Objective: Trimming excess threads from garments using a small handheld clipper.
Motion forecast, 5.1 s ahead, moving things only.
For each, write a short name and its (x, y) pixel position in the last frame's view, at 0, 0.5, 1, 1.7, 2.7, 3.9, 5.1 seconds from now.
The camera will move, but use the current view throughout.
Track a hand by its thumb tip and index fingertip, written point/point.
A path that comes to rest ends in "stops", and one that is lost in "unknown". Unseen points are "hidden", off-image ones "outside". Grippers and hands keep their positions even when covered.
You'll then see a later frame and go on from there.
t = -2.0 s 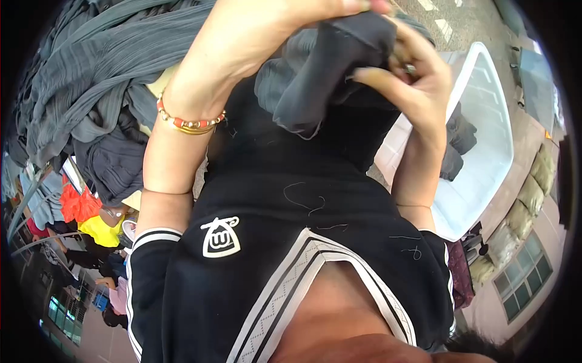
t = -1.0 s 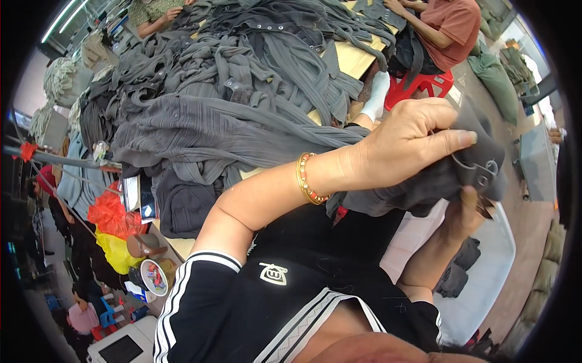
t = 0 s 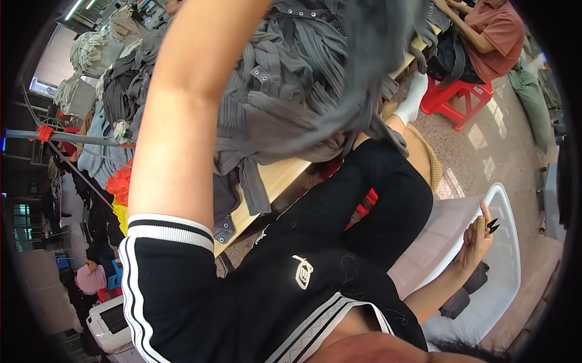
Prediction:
small black thread clipper: (490, 227) (474, 209) (478, 202) (471, 197) hidden (547, 265) hidden
gray ribbed garment: (364, 82) (341, 94) (341, 94) (341, 94) (341, 94) (341, 94) hidden
gray ribbed garment: (277, 54) (269, 55) (202, 37) (203, 78) hidden hidden hidden
gray ribbed garment with hooks: (232, 127) (232, 127) (232, 127) (232, 127) (285, 141) (346, 175) (395, 242)
right hand: (481, 217)/(482, 204) (461, 202)/(462, 191) (465, 193)/(465, 183) (458, 191)/(456, 179) (458, 206)/(455, 171) (544, 251)/(541, 240) (541, 281)/(531, 287)

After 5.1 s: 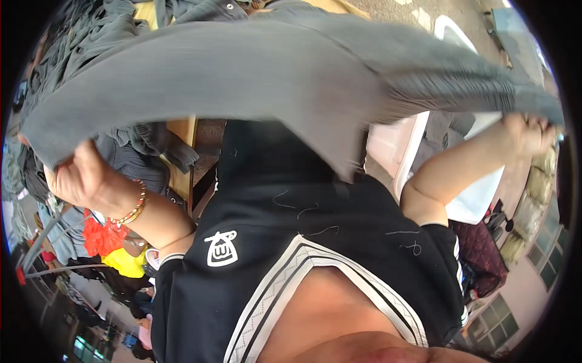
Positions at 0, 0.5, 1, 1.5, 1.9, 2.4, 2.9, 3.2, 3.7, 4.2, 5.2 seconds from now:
small black thread clipper: hidden (414, 10) (406, 53) (432, 35) (406, 33) (467, 48) (429, 40) (404, 71) (380, 72) (343, 62) (327, 61)
gray ribbed garment with hooks: (309, 73) (269, 71) (273, 76) (274, 70) (285, 67) (298, 64) (300, 76) (304, 73) (309, 75) (305, 75) (298, 73)
left hand: (48, 150)/(35, 132) (94, 112)/(68, 114) (219, 68)/(220, 58) (235, 72)/(223, 67) (256, 70)/(246, 64) (251, 54)/(266, 50) (271, 46)/(274, 45) (280, 60)/(281, 52) (298, 66)/(293, 60) (280, 67)/(285, 62) (293, 73)/(296, 61)

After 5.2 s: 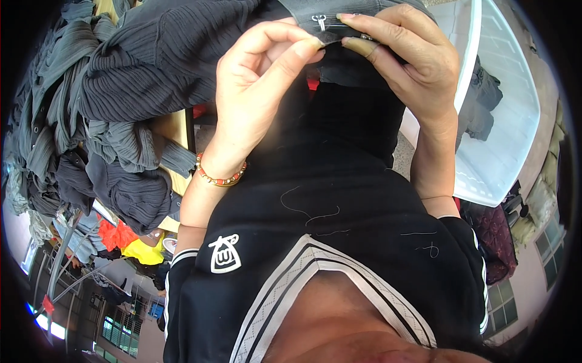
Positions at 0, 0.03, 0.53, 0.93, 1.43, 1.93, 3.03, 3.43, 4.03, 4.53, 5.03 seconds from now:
small black thread clipper: (362, 34) (363, 34) (413, 41) (419, 41) (387, 31) (381, 32) (448, 45) (432, 45) (415, 50) (408, 49) (409, 48)
gray ribbed garment with hooks: (314, 41) (315, 41) (329, 31) (337, 38) (335, 40) (341, 45) (364, 45) (368, 47) (369, 52) (363, 52) (368, 48)
left hand: (310, 51)/(313, 33) (311, 49)/(314, 31) (319, 35)/outside (330, 31)/(338, 13) (316, 25)/(324, 15) (325, 34)/(330, 21) (360, 37)/(364, 12) (361, 26)/(370, 16) (351, 28)/(357, 24) (354, 25)/(355, 20) (356, 30)/(357, 25)
right hand: (352, 45)/(351, 12) (352, 46)/(351, 13) (392, 42)/(396, 11) (395, 42)/(404, 10) (383, 43)/(386, 8) (381, 45)/(377, 11) (417, 40)/(435, 11) (419, 48)/(434, 23) (408, 60)/(416, 31) (399, 59)/(409, 29) (398, 56)/(417, 30)

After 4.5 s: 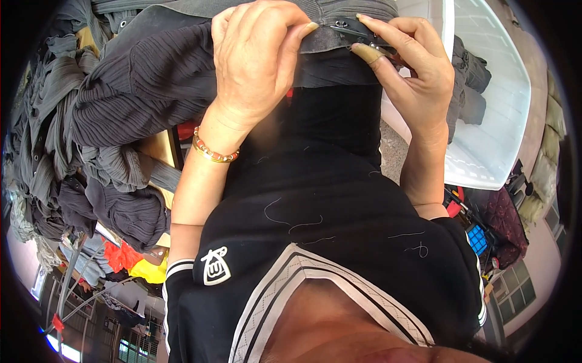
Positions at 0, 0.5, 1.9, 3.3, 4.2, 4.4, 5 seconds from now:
small black thread clipper: (364, 37) (366, 36) (332, 29) (408, 20) (400, 44) (405, 43) (393, 45)
gray ribbed garment with hooks: (318, 50) (322, 45) (295, 49) (311, 41) (353, 46) (353, 45) (353, 50)
left hand: (305, 25)/(303, 20) (307, 30)/(305, 25) (283, 15)/(285, 15) (275, 19)/(269, 26) (350, 28)/(356, 17) (352, 30)/(363, 16) (356, 27)/(348, 16)
right hand: (358, 50)/(359, 16) (358, 46)/(368, 15) (337, 40)/(328, 9) (393, 28)/(400, 1) (390, 51)/(400, 26) (391, 49)/(401, 26) (385, 54)/(392, 26)

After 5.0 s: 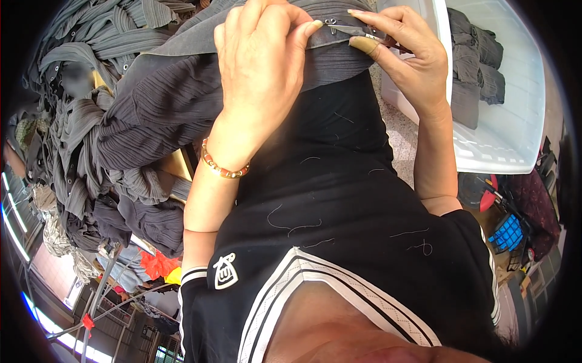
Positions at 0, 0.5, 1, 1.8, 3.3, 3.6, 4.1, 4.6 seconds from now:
small black thread clipper: (362, 33) (355, 34) (349, 32) (322, 31) (385, 44) (365, 37) (349, 43) (348, 35)
gray ribbed garment with hooks: (318, 50) (317, 51) (316, 53) (294, 58) (298, 60) (305, 58) (306, 62) (293, 60)
left hand: (315, 26)/(302, 19) (309, 30)/(301, 24) (305, 36)/(299, 30) (279, 19)/(292, 20) (290, 51)/(268, 37) (294, 32)/(297, 21) (291, 50)/(289, 44) (262, 48)/(263, 40)
right hand: (358, 44)/(353, 13) (349, 48)/(347, 15) (347, 45)/(346, 18) (307, 30)/(301, 6) (361, 46)/(361, 15) (352, 51)/(347, 18) (345, 55)/(330, 27) (350, 49)/(337, 23)

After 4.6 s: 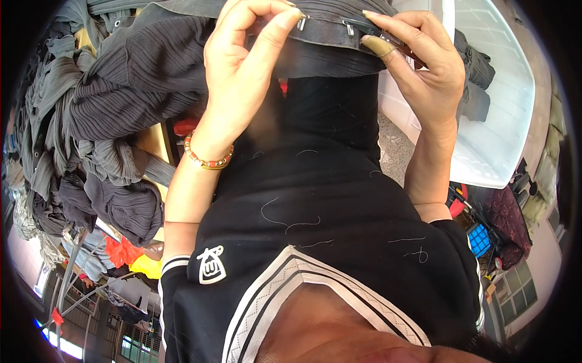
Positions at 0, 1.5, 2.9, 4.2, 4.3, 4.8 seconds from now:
small black thread clipper: (375, 31) (424, 56) (399, 54) hidden hidden hidden
gray ribbed garment with hooks: (314, 41) (361, 44) (363, 47) (298, 33) (285, 31) (295, 36)
left hand: (284, 22)/(286, 14) (352, 34)/(365, 18) (364, 35)/(364, 29) (232, 18)/(252, 4) (222, 20)/(236, 6) (271, 37)/(285, 15)
right hand: (372, 44)/(369, 17) (406, 54)/(414, 29) (384, 62)/(390, 34) (387, 24)/(384, 4) (377, 1)/outside outside

